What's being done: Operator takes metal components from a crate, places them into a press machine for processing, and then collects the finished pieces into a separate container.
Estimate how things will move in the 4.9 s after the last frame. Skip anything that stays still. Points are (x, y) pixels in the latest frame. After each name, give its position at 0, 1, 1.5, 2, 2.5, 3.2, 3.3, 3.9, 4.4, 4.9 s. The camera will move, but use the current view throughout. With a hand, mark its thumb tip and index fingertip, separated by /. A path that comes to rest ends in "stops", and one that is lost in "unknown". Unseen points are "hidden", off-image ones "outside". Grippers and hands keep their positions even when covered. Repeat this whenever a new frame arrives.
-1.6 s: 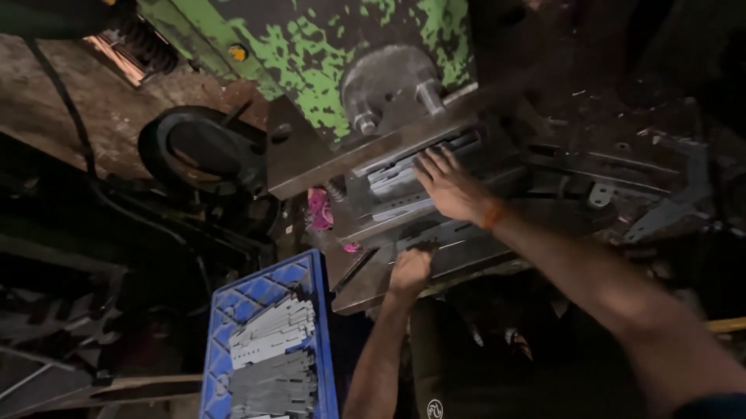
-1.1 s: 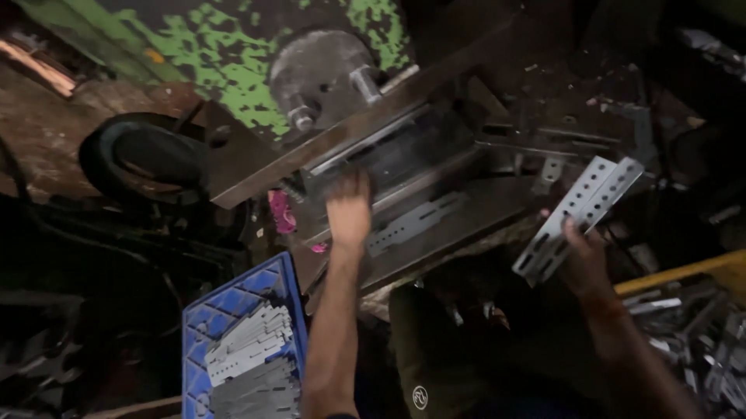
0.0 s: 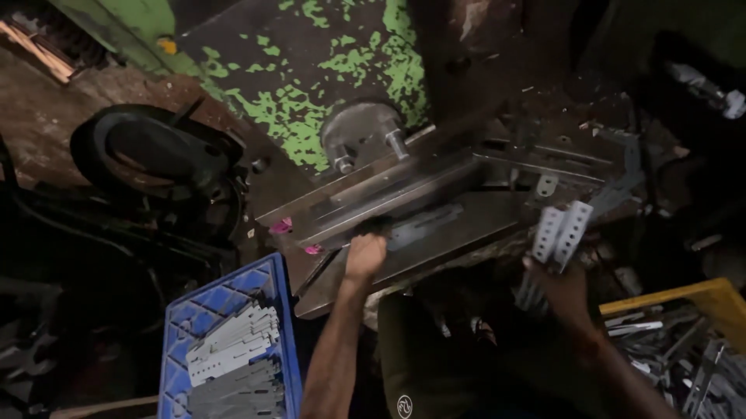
bunch of bent metal channels: (555, 250) (534, 241) (542, 299) (554, 291) (409, 222) (499, 253) (525, 258) (529, 270) (423, 235) (366, 196)
perforated metal strip: (414, 223) (368, 181) (372, 172) (372, 172) (372, 172) hidden hidden hidden hidden hidden
perforated metal strip: hidden (411, 231) (411, 231) (418, 222) (392, 243) (387, 180) (384, 171) (375, 169) (375, 169) (358, 177)
left hand: (381, 242)/(379, 243) (363, 217)/(363, 197) (398, 239)/(396, 227) (388, 245)/(390, 228) (384, 264)/(387, 248) (371, 215)/(372, 193) (372, 200)/(374, 179) (407, 245)/(396, 238) (393, 248)/(392, 242) (394, 251)/(390, 245)
right hand: (533, 262)/(537, 256) (517, 263)/(515, 247) (531, 298)/(521, 298) (540, 294)/(537, 291) (430, 224)/(430, 197) (504, 280)/(513, 257) (524, 290)/(529, 262) (550, 295)/(553, 268) (446, 241)/(441, 229) (404, 210)/(394, 193)

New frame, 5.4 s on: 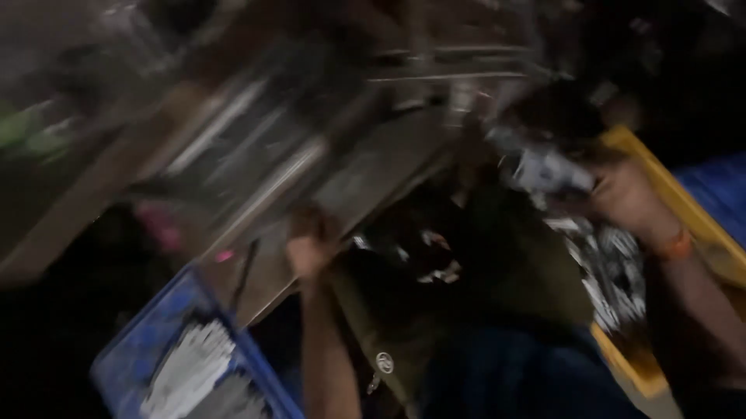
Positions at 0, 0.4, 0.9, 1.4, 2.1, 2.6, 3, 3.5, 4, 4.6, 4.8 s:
perforated metal strip: (347, 186) (347, 186) (331, 215) (202, 150) (208, 141) (218, 135) (229, 129) (391, 158) hidden hidden hidden
left hand: (329, 218)/(322, 214) (320, 207)/(300, 201) (301, 252)/(294, 224) (199, 195)/(191, 170) (302, 219)/(291, 220) (301, 225)/(290, 224) (305, 223)/(293, 218) (303, 225)/(291, 219) (328, 214)/(321, 217) (351, 322)/(328, 316) (345, 410)/(307, 417)
right hand: (562, 203)/(557, 176) (573, 258)/(587, 241) (485, 209)/(493, 183) (442, 219)/(439, 197) (455, 213)/(454, 197) (372, 185)/(361, 162) (273, 148)/(256, 105) (452, 173)/(456, 168) (616, 241)/(632, 219) (445, 228)/(443, 213) (447, 223)/(449, 207)

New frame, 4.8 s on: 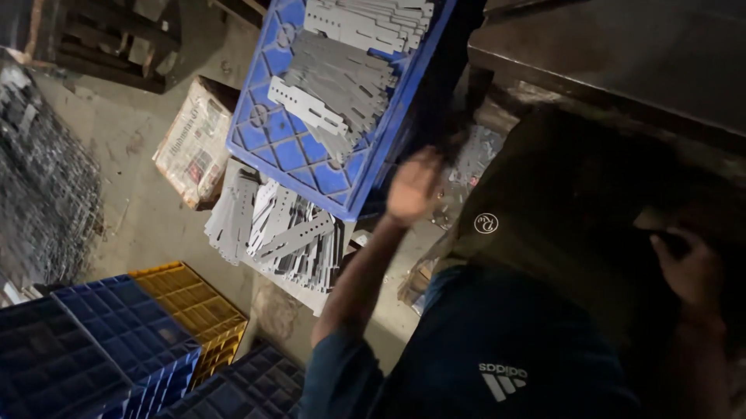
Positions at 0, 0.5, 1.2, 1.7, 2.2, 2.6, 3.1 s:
perforated metal strip: (308, 106) (319, 111) (346, 125) (377, 84) (405, 49) (408, 39) (408, 39)
stack of gray metal strips: (338, 84) (338, 84) (338, 84) (338, 84) (338, 84) (338, 84) (377, 108)
left hand: (450, 192)/(438, 157) (324, 130)/(331, 105) (329, 112)/(336, 102) (370, 78)/(381, 66) (393, 80)/(420, 62) (398, 94)/(416, 67) (391, 105)/(414, 72)
right hand: (654, 240)/(676, 239) (671, 260)/(676, 263) (616, 231)/(634, 231) (568, 233)/(593, 230) (550, 227)/(579, 216) (464, 128)/(483, 101) (392, 108)/(411, 73)

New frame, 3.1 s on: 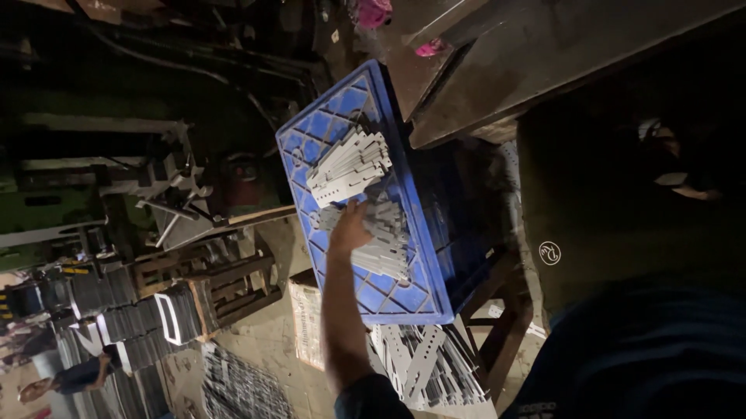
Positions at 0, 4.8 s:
stack of gray metal strips: (371, 239) (379, 277)
left hand: (375, 232)/(373, 200) (380, 293)/(368, 262)

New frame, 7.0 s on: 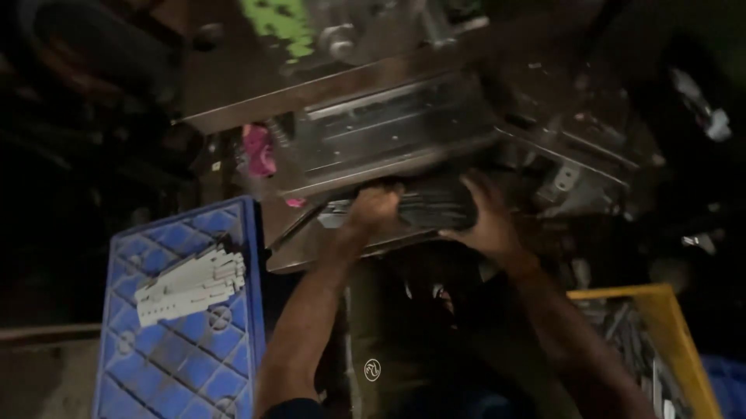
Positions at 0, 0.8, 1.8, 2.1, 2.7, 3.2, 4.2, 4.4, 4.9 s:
stack of gray metal strips: (402, 209) (404, 195) (408, 191) (413, 190) (408, 191) (407, 193) (406, 195) (408, 194) (413, 191)
left hand: (406, 225)/(396, 197) (359, 192)/(353, 192) (367, 190)/(359, 187) (364, 195)/(356, 187) (363, 198)/(355, 187) (362, 195)/(356, 191) (364, 190)/(353, 186) stops
right hand: (449, 226)/(468, 180) (437, 197)/(455, 161) (461, 179)/(479, 161) (472, 173)/(482, 159) (462, 175)/(469, 166) (479, 167)/(483, 156) (468, 173)/(474, 157) (465, 167)/(468, 152) (503, 157)/(486, 149)

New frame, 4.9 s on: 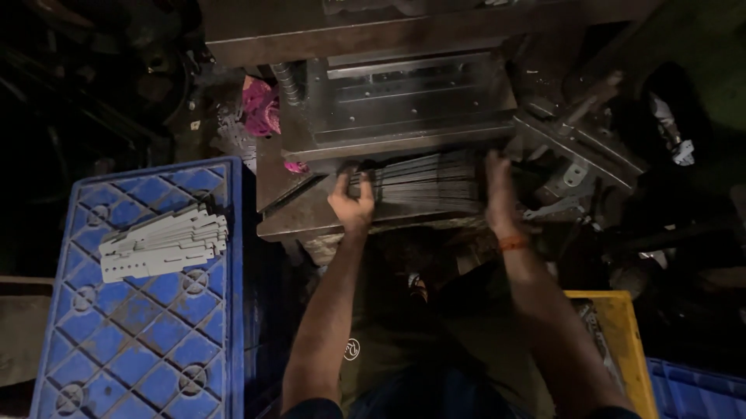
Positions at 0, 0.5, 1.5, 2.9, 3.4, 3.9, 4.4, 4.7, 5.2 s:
perforated metal strip: hidden hidden (420, 166) (424, 111) (413, 105) (413, 105) (413, 105) (414, 85) (547, 243)
perforated metal strip: hidden hidden hidden (447, 174) (447, 174) (429, 172) (405, 161) (394, 166) (411, 94)
left hand: (363, 173)/(354, 166) (364, 174)/(359, 177) (412, 208)/(403, 175) (391, 149)/(408, 127) (428, 168)/(430, 141) (391, 184)/(393, 169) (394, 185)/(395, 182) (394, 185)/(404, 172) (391, 113)/(400, 93)
right hand: (510, 164)/(491, 153) (421, 220)/(430, 162) (418, 218)/(427, 176) (486, 284)/(496, 271) (478, 284)/(488, 270) (485, 280)/(495, 268) (449, 160)/(461, 136) (406, 133)/(419, 90) (536, 250)/(534, 244)

